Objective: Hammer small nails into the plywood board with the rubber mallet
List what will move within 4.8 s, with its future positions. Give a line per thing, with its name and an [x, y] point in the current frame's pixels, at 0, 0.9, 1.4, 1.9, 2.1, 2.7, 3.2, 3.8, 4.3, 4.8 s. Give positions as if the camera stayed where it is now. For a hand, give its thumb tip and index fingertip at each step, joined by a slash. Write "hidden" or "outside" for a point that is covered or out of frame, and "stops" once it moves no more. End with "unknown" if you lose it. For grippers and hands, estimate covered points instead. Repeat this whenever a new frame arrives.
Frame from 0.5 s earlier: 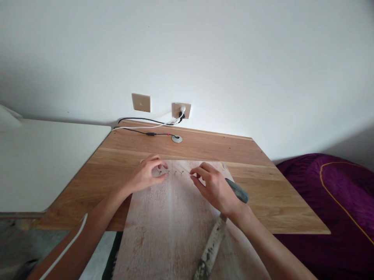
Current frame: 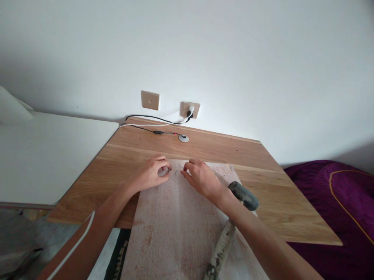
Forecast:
small silver nail: [167, 171] [165, 170] hidden hidden hidden [168, 168] [172, 189] stops
small silver nail: [176, 171] [176, 171] [176, 171] [176, 171] [176, 171] [176, 171] [177, 171] [177, 170] [185, 188] [176, 203]
small silver nail: [183, 171] [183, 171] hidden hidden hidden hidden hidden [184, 187] stops
small silver nail: [191, 172] [191, 172] [191, 172] [188, 172] [188, 172] [188, 171] [191, 179] [193, 200] stops
left hand: [167, 172]/[168, 173] [167, 172]/[168, 173] [170, 171]/[165, 172] [169, 170]/[165, 171] [170, 172]/[167, 171] [171, 170]/[167, 171] [179, 181]/[175, 183] [174, 171]/[178, 174] [185, 189]/[179, 188] [181, 196]/[173, 191]
right hand: [183, 171]/[184, 174] [186, 171]/[182, 174] [190, 184]/[188, 188] [188, 171]/[191, 175] [188, 171]/[190, 175] [190, 172]/[189, 175] [192, 179]/[192, 182] [201, 188]/[201, 191] [196, 170]/[200, 176] [197, 174]/[195, 177]

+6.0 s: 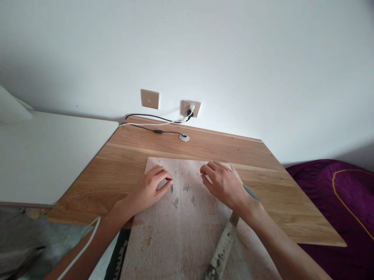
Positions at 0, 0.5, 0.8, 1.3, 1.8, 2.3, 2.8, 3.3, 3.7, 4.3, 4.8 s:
small silver nail: [202, 175] [180, 207] [180, 207] [180, 207] [180, 207] [180, 207] [180, 207] [180, 207] [180, 207] hidden hidden
small silver nail: hidden hidden [214, 172] [196, 189] [186, 212] [186, 212] [186, 212] [186, 212] [186, 212] hidden hidden
left hand: [170, 180]/[170, 184] [171, 181]/[171, 184] [170, 181]/[171, 184] [171, 181]/[170, 185] [171, 181]/[170, 185] [170, 181]/[170, 185] [161, 184]/[167, 182] [160, 264]/[166, 249] [158, 250]/[164, 224] outside/[167, 257] [142, 272]/[159, 237]
right hand: [204, 175]/[202, 178] [208, 172]/[213, 176] [215, 171]/[217, 177] [197, 188]/[198, 194] [225, 170]/[230, 176] [225, 172]/[221, 175] [213, 205]/[205, 202] [253, 227]/[255, 207] [229, 219]/[210, 213] [235, 224]/[232, 204] [236, 220]/[235, 202]

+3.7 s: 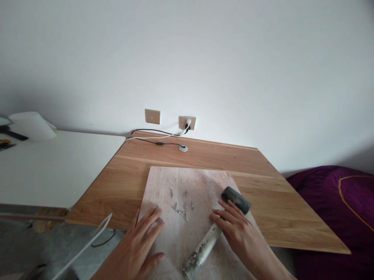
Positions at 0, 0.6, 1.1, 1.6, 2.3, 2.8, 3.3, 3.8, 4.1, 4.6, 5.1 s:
pale plywood board: [193, 224] [191, 224] [189, 221] [155, 211] [146, 208] [149, 211] [182, 227] [194, 234] stops
rubber mallet: [221, 221] [221, 221] [221, 221] [221, 221] [221, 221] [221, 221] [221, 221] [221, 221] [221, 221] [217, 236] [231, 241]
small silver nail: [175, 206] [175, 206] [175, 206] [175, 206] [175, 206] [175, 206] [175, 206] [175, 206] [175, 206] [170, 212] [164, 208]
left hand: [159, 249]/[164, 225] [154, 277]/[167, 256] [144, 270]/[159, 235] [109, 228]/[108, 195] [87, 185]/[90, 184] [93, 189]/[96, 191] [133, 209]/[131, 209] [142, 214]/[141, 207] [162, 216]/[169, 213] [165, 210]/[165, 216] [157, 209]/[164, 210]
right hand: [224, 222]/[207, 217] [230, 226]/[225, 207] [233, 225]/[231, 207] [192, 227]/[193, 205] [197, 220]/[192, 210] [201, 218]/[198, 208] [248, 223]/[244, 215] [262, 230]/[260, 226] [225, 252]/[216, 233] [207, 241]/[206, 255] [229, 239]/[228, 235]

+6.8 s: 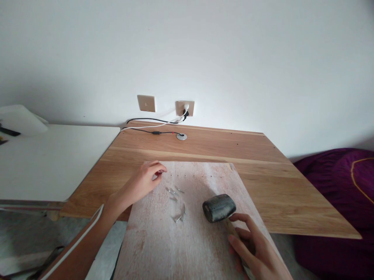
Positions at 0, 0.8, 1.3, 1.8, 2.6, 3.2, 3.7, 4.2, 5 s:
rubber mallet: [231, 231] [225, 225] [203, 187] [187, 184] [187, 184] [186, 184] [185, 185] [184, 186] [189, 186]
right hand: [228, 229]/[228, 222] [218, 219]/[224, 234] [187, 180]/[191, 186] [173, 178]/[178, 184] [174, 178]/[178, 185] [174, 180]/[178, 185] [173, 180]/[178, 187] [172, 182]/[176, 188] [177, 183]/[182, 189]

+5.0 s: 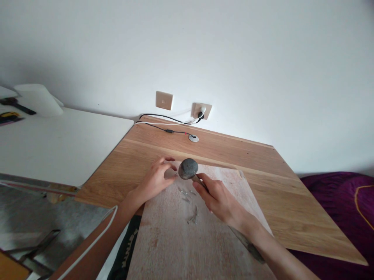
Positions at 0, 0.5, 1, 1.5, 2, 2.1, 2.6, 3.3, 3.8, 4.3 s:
rubber mallet: [205, 189] [225, 195] [226, 195] [226, 195] [226, 194] [226, 195] [210, 189] stops
small silver nail: hidden [183, 190] [183, 172] [183, 172] [184, 172] [184, 173] stops
left hand: [173, 175]/[176, 172] [181, 191]/[183, 194] [181, 172]/[182, 174] [182, 173]/[183, 176] [182, 175]/[183, 175] [181, 175]/[183, 175] [180, 175]/[186, 169] [179, 174]/[188, 165] stops
right hand: [194, 184]/[197, 191] [216, 186]/[215, 193] [216, 186]/[217, 194] [216, 187]/[217, 194] [215, 187]/[217, 194] [215, 187]/[217, 194] [200, 182]/[202, 189] [199, 184]/[198, 189] stops

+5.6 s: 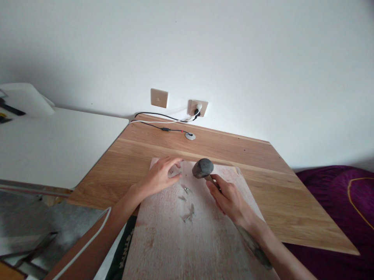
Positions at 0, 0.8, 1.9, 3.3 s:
left hand: [178, 174]/[184, 162] [187, 189]/[194, 192] [186, 173]/[193, 176] [184, 174]/[194, 164]

